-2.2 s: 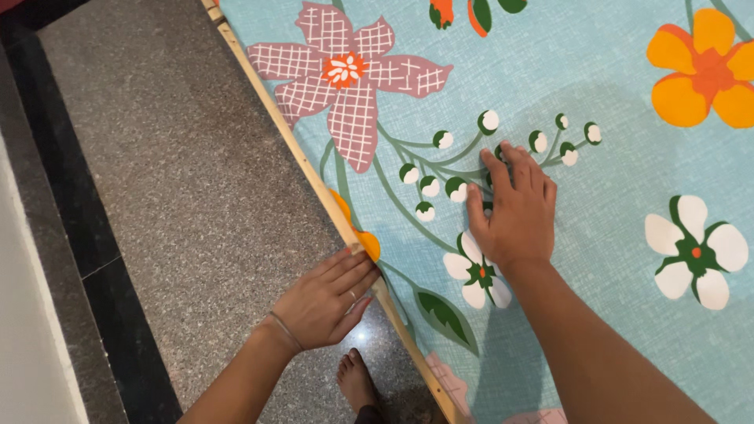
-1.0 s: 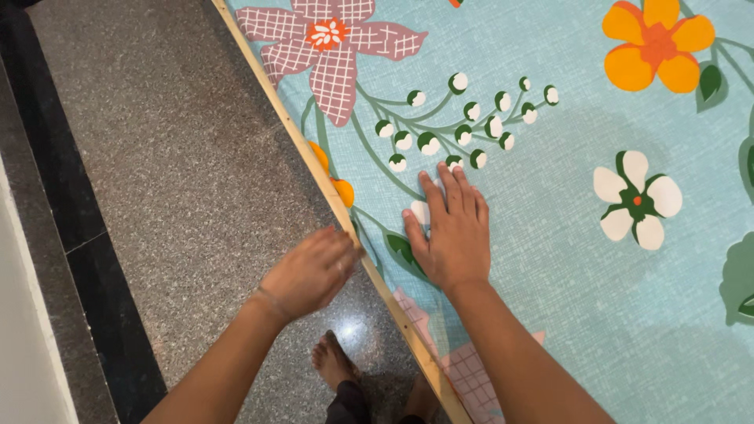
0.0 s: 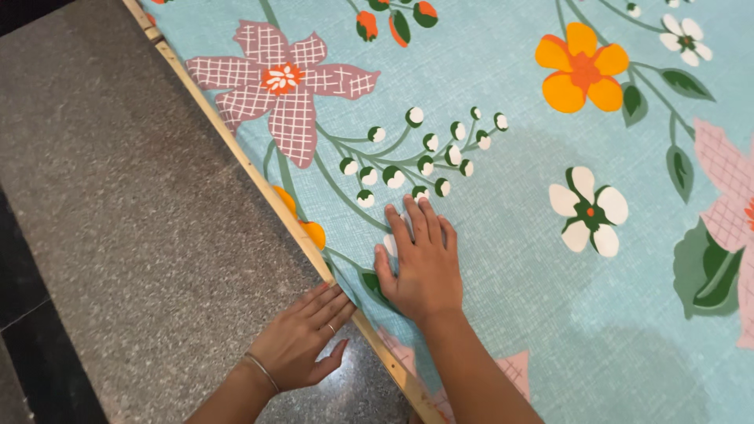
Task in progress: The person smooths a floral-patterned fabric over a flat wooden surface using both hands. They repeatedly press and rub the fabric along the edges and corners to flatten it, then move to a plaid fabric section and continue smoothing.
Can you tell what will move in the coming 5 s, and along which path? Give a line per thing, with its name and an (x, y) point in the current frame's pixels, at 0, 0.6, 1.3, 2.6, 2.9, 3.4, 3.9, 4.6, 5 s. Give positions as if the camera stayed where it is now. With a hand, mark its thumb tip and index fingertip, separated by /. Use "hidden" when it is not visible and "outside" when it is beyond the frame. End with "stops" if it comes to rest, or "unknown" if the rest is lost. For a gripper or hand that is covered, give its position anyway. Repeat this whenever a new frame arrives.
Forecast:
light blue floral bedsheet: (501, 183) (485, 189) (470, 164) (526, 253) (530, 251) (542, 251) (535, 259) (522, 214) (490, 186)
left hand: (345, 341)/(351, 300) (359, 353)/(355, 300) (333, 322)/(333, 279) (326, 317)/(335, 275) (325, 327)/(333, 271) (333, 326)/(337, 269) (326, 326)/(336, 274) (287, 267)/(305, 246) (347, 174)/(335, 126)
right hand: (381, 246)/(391, 207) (381, 248)/(387, 210) (389, 245)/(389, 209) (363, 323)/(362, 268) (363, 321)/(358, 266) (368, 307)/(351, 265) (362, 313)/(340, 267) (416, 264)/(416, 223) (410, 203)/(445, 161)

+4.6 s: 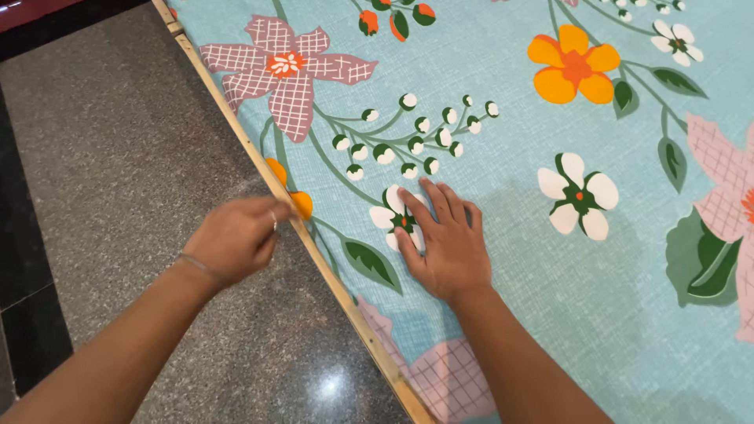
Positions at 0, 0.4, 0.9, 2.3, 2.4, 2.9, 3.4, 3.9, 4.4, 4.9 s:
light blue floral bedsheet: (507, 188) (478, 166) (436, 127) (378, 27) (371, 30) (353, 36) (354, 38) (350, 25) (351, 25) (358, 31)
left hand: (274, 233)/(295, 217) (341, 152)/(333, 109) (315, 130)/(328, 98) (248, 58)/(207, 38) (250, 60)/(208, 39) (199, 46)/(188, 49) (204, 66)/(200, 72) (203, 62)/(198, 56) (199, 75)/(208, 60) (173, 87)/(214, 65)
right hand: (400, 234)/(402, 194) (399, 179)/(435, 141) (320, 161)/(336, 120) (279, 75)/(288, 39) (265, 73)/(266, 38) (253, 56)/(259, 28) (247, 45)/(254, 13) stops

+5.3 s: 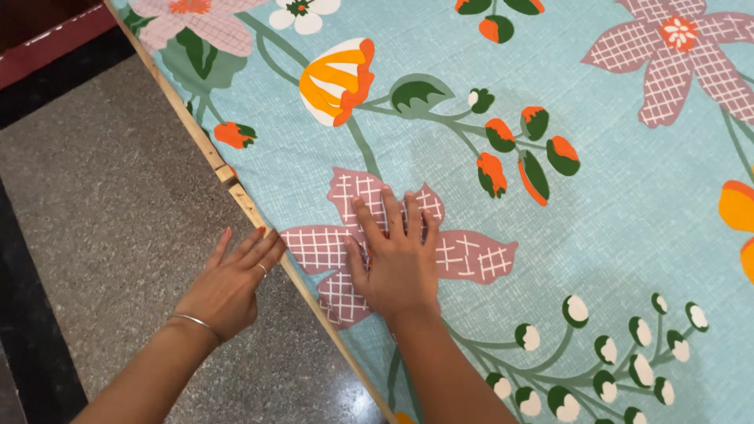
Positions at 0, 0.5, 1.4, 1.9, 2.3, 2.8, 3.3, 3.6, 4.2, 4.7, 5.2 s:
light blue floral bedsheet: (489, 194) (484, 199) (478, 203) (484, 204) (496, 220) (494, 225) (481, 204) (451, 172) (411, 59) (368, 30) outside
left hand: (242, 289)/(285, 238) (265, 299)/(286, 238) (271, 299)/(289, 237) (288, 270)/(293, 259) (269, 250)/(268, 256) (284, 279)/(261, 242) (318, 217)/(293, 175) (333, 195)/(308, 140) (326, 163)/(313, 114) (235, 88)/(219, 60) (172, 65)/(168, 41)
right hand: (352, 241)/(359, 199) (350, 246)/(357, 203) (351, 243)/(358, 203) (352, 244)/(359, 206) (333, 268)/(358, 208) (324, 300)/(320, 241) (408, 209)/(417, 171) (413, 197)/(428, 154) (416, 194)/(429, 149) (481, 166)/(513, 139) (256, 87)/(293, 50)

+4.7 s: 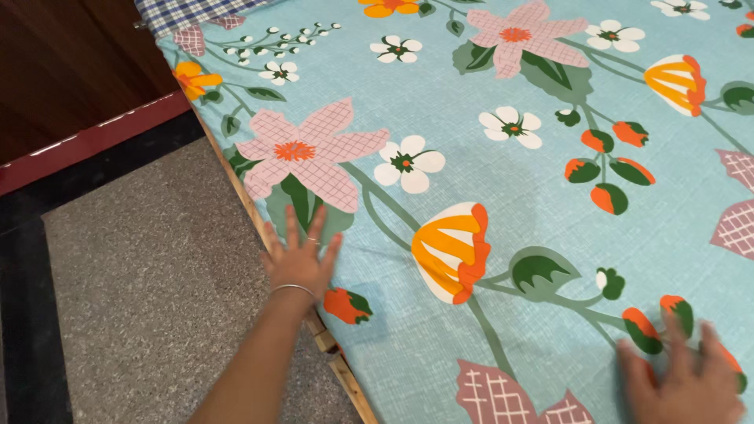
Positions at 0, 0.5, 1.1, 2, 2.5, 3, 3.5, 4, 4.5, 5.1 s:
light blue floral bedsheet: (489, 200) (403, 155) (328, 115) (349, 48) (316, 10) (298, 11) outside outside outside outside
left hand: (342, 242)/(326, 209) (278, 210)/(276, 186) (244, 141)/(233, 112) (263, 68)/(254, 49) (253, 37)/(256, 18) (247, 25)/(241, 25) (252, 6)/(247, 9) outside outside outside
right hand: (615, 355)/(650, 327) (367, 246)/(408, 213) (350, 159)/(373, 134) (414, 98)/(447, 90) (276, 45)/(300, 30) (280, 29)/(298, 24) (332, 59)/(357, 52) (307, 20)/(321, 12) (342, 7)/(364, 2) outside

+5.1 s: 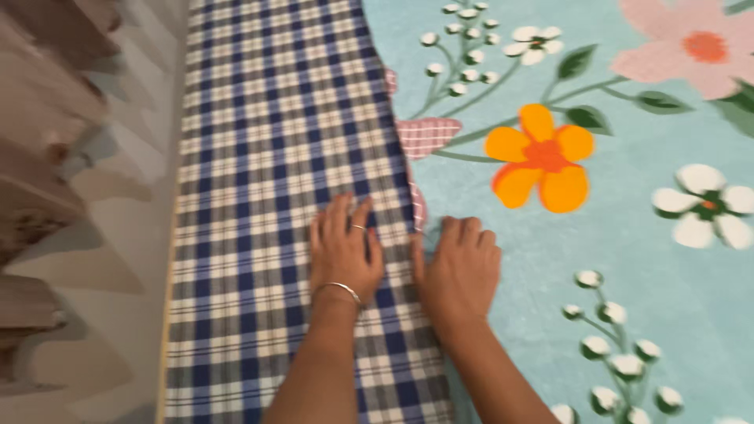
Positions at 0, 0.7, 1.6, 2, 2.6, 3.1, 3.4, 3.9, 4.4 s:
light blue floral bedsheet: (577, 206) (560, 206) (627, 214) (623, 251) (615, 189) (524, 140) (531, 149) (547, 143) (557, 133)
left hand: (368, 231)/(363, 197) (364, 233)/(361, 199) (362, 236)/(357, 200) (362, 234)/(357, 198) (366, 240)/(360, 198) (371, 243)/(362, 196) (388, 179)/(386, 125) (389, 129)/(406, 126) (380, 27)/(364, 3)
right hand: (413, 240)/(444, 225) (561, 203)/(576, 180) (422, 320)/(468, 298) (416, 334)/(417, 327) (503, 235)/(545, 207) (441, 195)/(462, 161) (456, 189)/(490, 151) (474, 193)/(499, 158) (478, 194)/(500, 158)

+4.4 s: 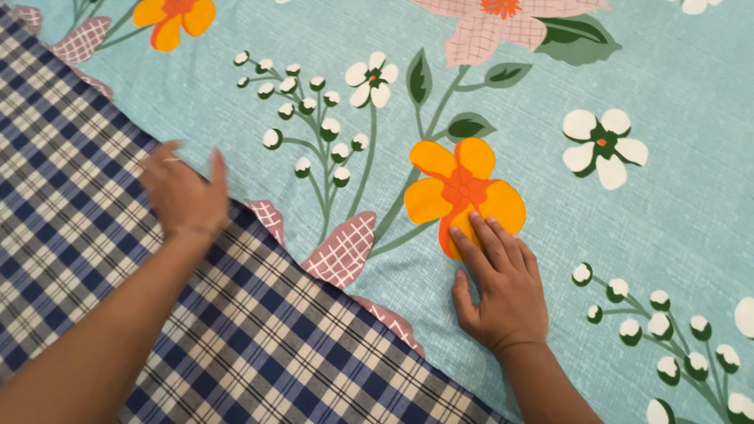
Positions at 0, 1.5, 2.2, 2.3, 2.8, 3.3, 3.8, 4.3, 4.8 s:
light blue floral bedsheet: (483, 171) (429, 143) (365, 67) (351, 56) (311, 56) (297, 57) (339, 80) (320, 77) (253, 47)
left hand: (224, 159)/(186, 146) (194, 176)/(192, 156) (198, 177)/(197, 160) (199, 176)/(199, 161) (204, 180)/(201, 162) (206, 183)/(203, 164) (200, 178)/(200, 161) (194, 167)/(191, 152) (140, 72)/(130, 44)
right hand: (461, 273)/(455, 227) (473, 212)/(481, 159) (407, 151)/(413, 99) (379, 160)/(379, 113) (294, 181)/(290, 135) (313, 158)/(316, 112) (282, 169)/(276, 129) (241, 179)/(233, 141) (318, 145)/(372, 132)

